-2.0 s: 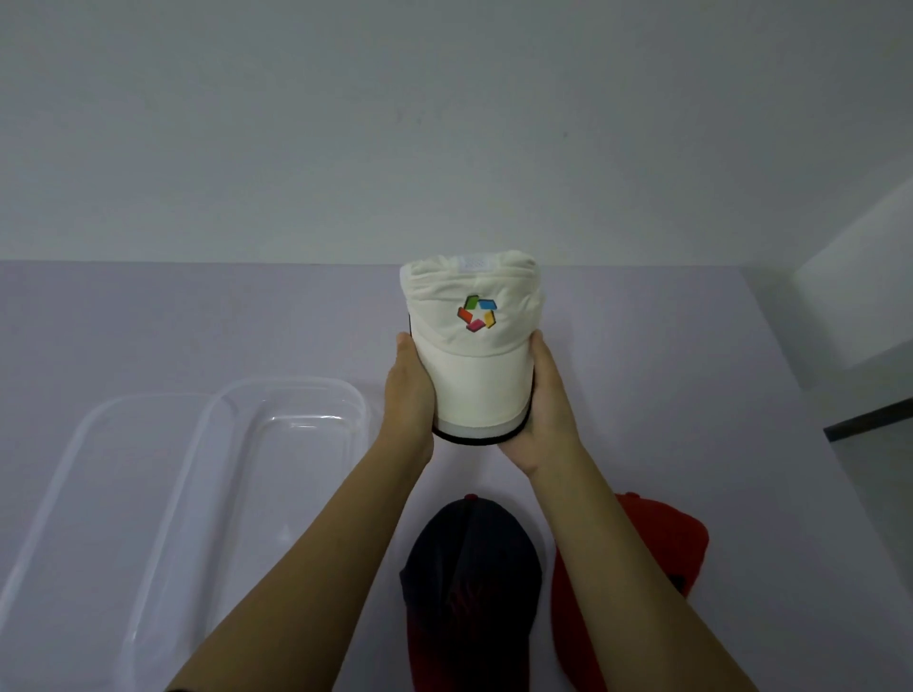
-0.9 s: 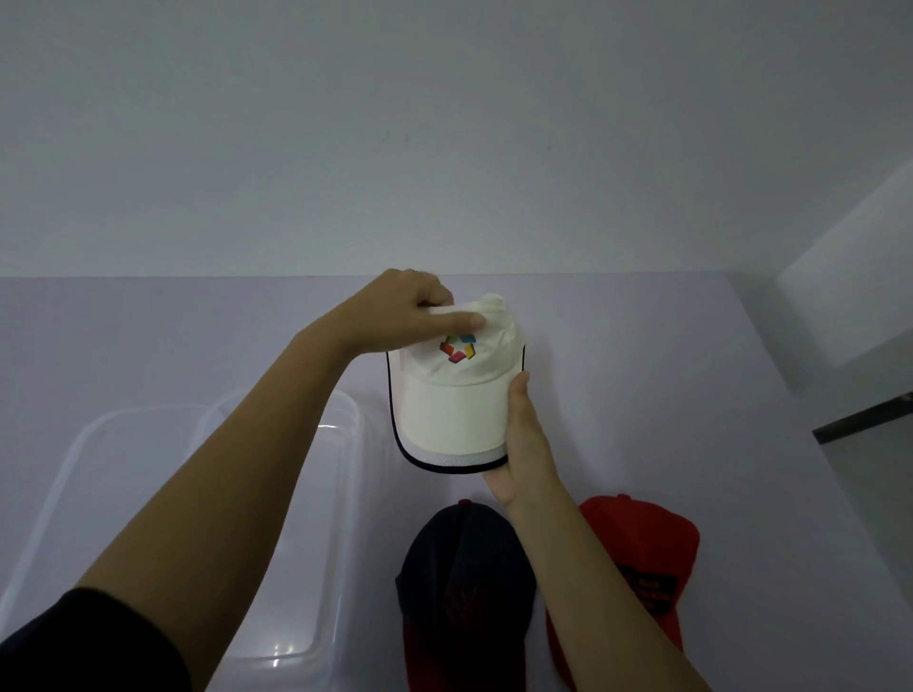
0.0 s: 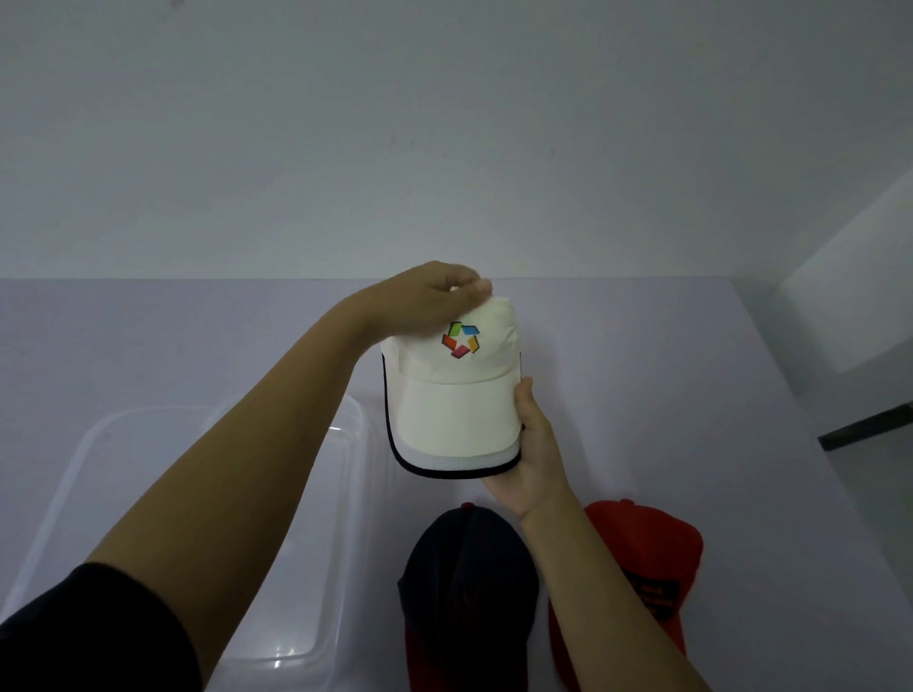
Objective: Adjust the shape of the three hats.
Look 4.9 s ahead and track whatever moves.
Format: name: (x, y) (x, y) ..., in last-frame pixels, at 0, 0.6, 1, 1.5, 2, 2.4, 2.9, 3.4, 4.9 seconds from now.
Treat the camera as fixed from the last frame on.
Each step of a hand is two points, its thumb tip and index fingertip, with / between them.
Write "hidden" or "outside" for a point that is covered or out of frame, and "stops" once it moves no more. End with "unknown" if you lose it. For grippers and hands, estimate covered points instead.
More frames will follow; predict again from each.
white cap with star logo: (455, 382) (462, 353) (460, 356) (463, 407) (468, 432) (467, 433) (467, 430) (471, 430) (475, 433)
red cap with black patch: (642, 588) (642, 588) (642, 588) (642, 588) (642, 588) (642, 588) (642, 588) (642, 588) (654, 635)
left hand: (488, 280)/(485, 311) (390, 327)/(426, 347) (423, 357)/(460, 353) (423, 425)/(429, 422) (410, 426)/(403, 429) (442, 387)/(447, 372) (443, 377)/(437, 389) (446, 377)/(442, 392) (610, 527)/(607, 549)
right hand: (518, 376)/(476, 364) (520, 349)/(493, 344) (503, 351)/(465, 351) (504, 408)/(487, 426) (520, 429)/(535, 426) (501, 387)/(497, 374) (504, 376)/(502, 385) (491, 379)/(493, 389) (689, 547)/(660, 544)

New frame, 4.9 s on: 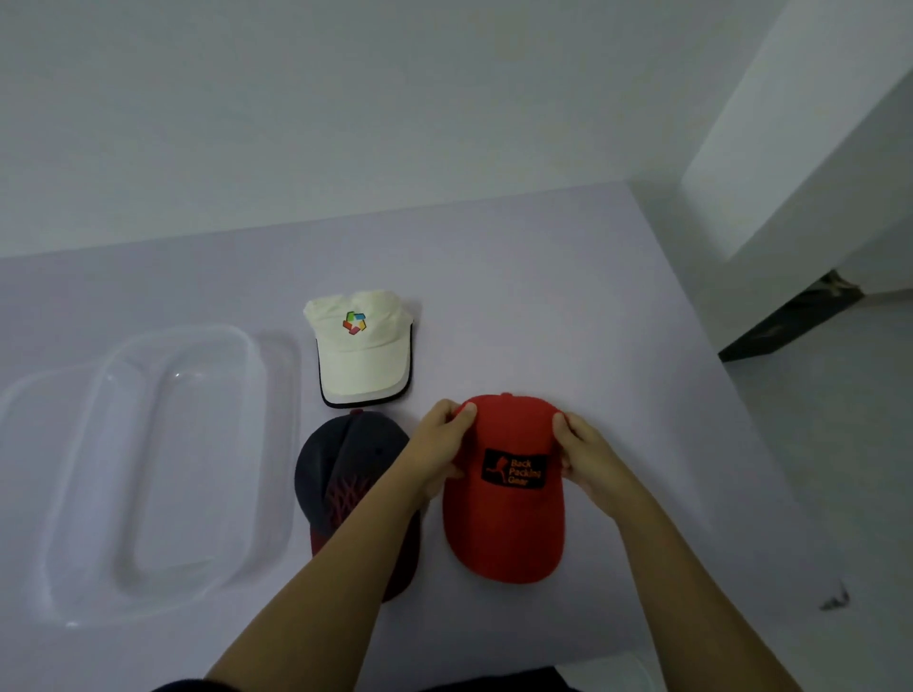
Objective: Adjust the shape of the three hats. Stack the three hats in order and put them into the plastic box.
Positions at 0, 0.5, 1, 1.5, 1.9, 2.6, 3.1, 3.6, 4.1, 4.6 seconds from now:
navy cap with maroon brim: (349, 497) (349, 497) (349, 497) (367, 510) (363, 512) (357, 496) (359, 512) (351, 518) (278, 519) (31, 492)
left hand: (473, 405)/(471, 423) (467, 405)/(468, 426) (450, 390)/(435, 381) (323, 432)/(303, 430) (309, 449)/(327, 481) (324, 402)/(353, 415) (321, 437)/(353, 439) (266, 347)/(319, 409) (269, 380)/(303, 415) (33, 380)/(79, 407)
right hand: (549, 414)/(533, 419) (555, 410)/(553, 437) (577, 386)/(580, 384) (386, 453)/(410, 437) (394, 452)/(407, 443) (379, 441)/(373, 432) (389, 447)/(376, 444) (412, 396)/(391, 409) (357, 387)/(323, 392) (203, 465)/(253, 442)

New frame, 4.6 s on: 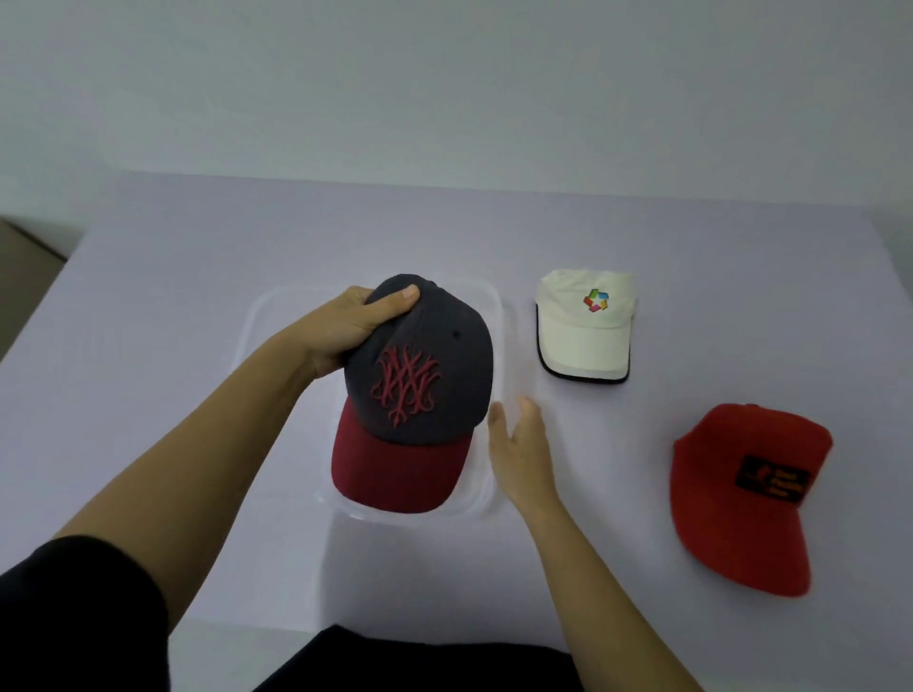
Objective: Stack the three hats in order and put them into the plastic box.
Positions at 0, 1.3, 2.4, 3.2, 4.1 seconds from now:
navy cap with maroon brim: (409, 392) (423, 434) (423, 434) (423, 434) (407, 431)
red cap with black patch: (749, 492) (749, 492) (733, 494) (408, 292) (439, 337)
left hand: (425, 295)/(428, 326) (486, 317)/(467, 289) (778, 466)/(763, 455) (385, 253)/(404, 246) (420, 328)/(442, 311)
right hand: (492, 403)/(514, 392) (527, 411)/(561, 387) (703, 511)/(827, 476) (394, 419)/(479, 359) (378, 456)/(438, 365)

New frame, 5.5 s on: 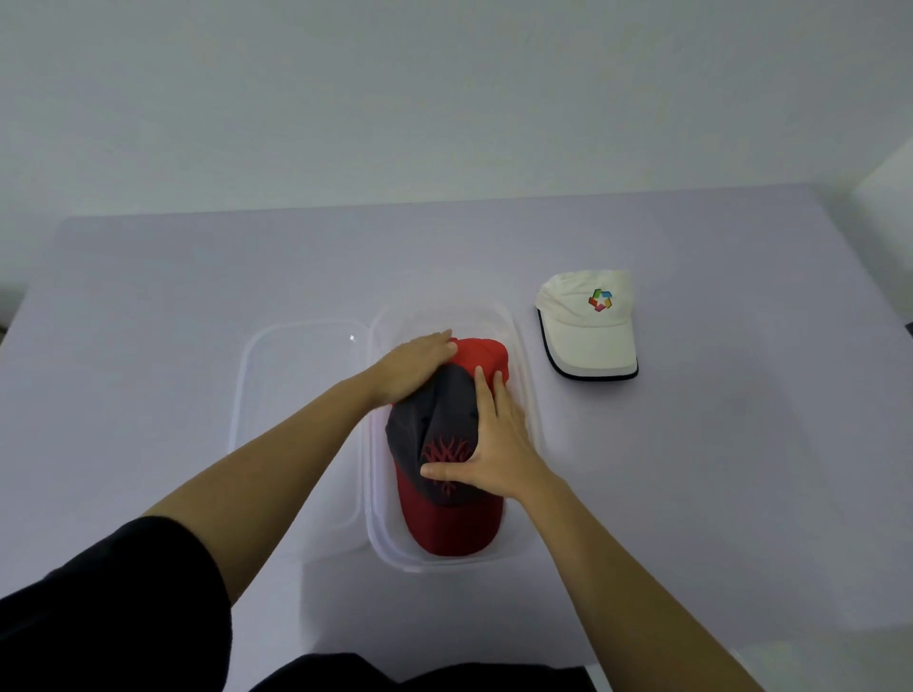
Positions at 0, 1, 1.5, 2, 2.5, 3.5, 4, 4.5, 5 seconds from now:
white cap with star logo: (588, 324) (591, 325) (560, 243) (409, 231) (436, 268) (439, 356) (442, 350) (442, 353) (431, 331)
navy cap with maroon brim: (444, 459) (450, 460) (450, 460) (438, 455) (430, 463) (431, 487) (449, 474) stops
red cap with black patch: (478, 361) (433, 365) (433, 365) (433, 365) (430, 375) (428, 409) (443, 388) (443, 388) (440, 373)
left hand: (450, 342)/(453, 341) (591, 294)/(577, 289) (542, 208)/(524, 196) (377, 201)/(378, 195) (410, 246)/(421, 236) (430, 339)/(449, 333) (422, 327)/(414, 334) (394, 337)/(400, 333) (401, 364)/(396, 367)
right hand: (418, 472)/(478, 365) (491, 416)/(525, 369) (430, 439)/(489, 334) (418, 441)/(465, 340) (424, 482)/(450, 364) (423, 510)/(459, 395) (494, 341)/(495, 314) (481, 324)/(485, 315) (473, 353)/(481, 349)

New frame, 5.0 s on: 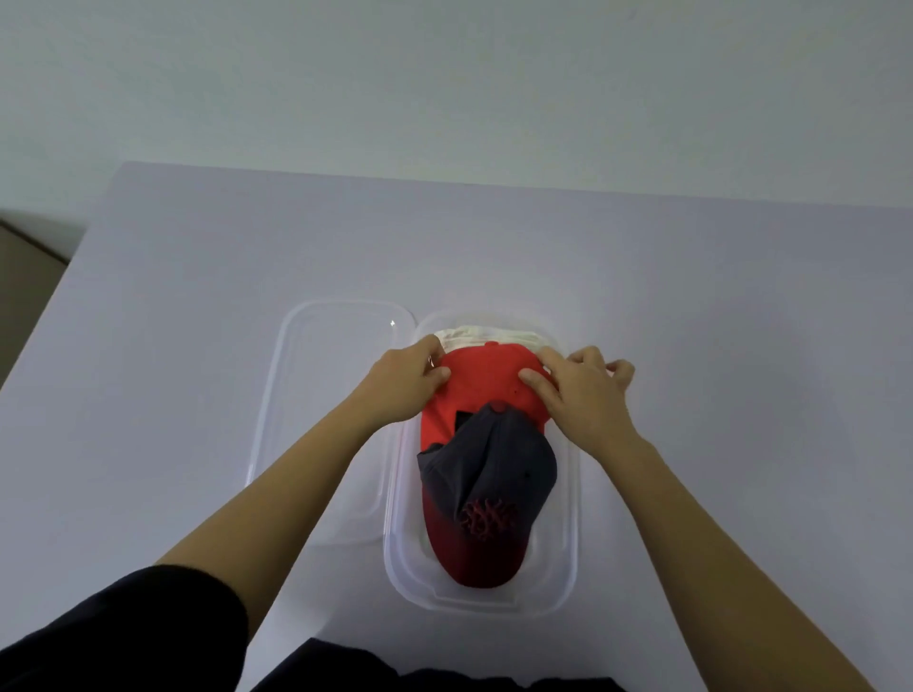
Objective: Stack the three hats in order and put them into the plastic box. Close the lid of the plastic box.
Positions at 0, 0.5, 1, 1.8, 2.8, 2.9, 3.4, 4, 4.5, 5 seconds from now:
clear plastic lid: (334, 418) (334, 418) (334, 418) (331, 420) (465, 475) (473, 477) (482, 469) (482, 459) (480, 459) (537, 375)
left hand: (445, 367)/(439, 368) (448, 413)/(443, 417) (453, 432)/(428, 427) (302, 440)/(270, 440) (391, 479)/(360, 409) (404, 471)/(371, 414) (422, 441)/(400, 396) (419, 429)/(404, 386) (423, 434)/(395, 384) (473, 385)/(435, 355)
right hand: (525, 367)/(532, 361) (541, 422)/(538, 411) (533, 442)/(552, 434) (562, 472)/(574, 442) (597, 437)/(575, 406) (558, 452)/(583, 414) (555, 466)/(581, 430) (553, 456)/(577, 425) (547, 455)/(581, 423) (585, 406)/(624, 375)

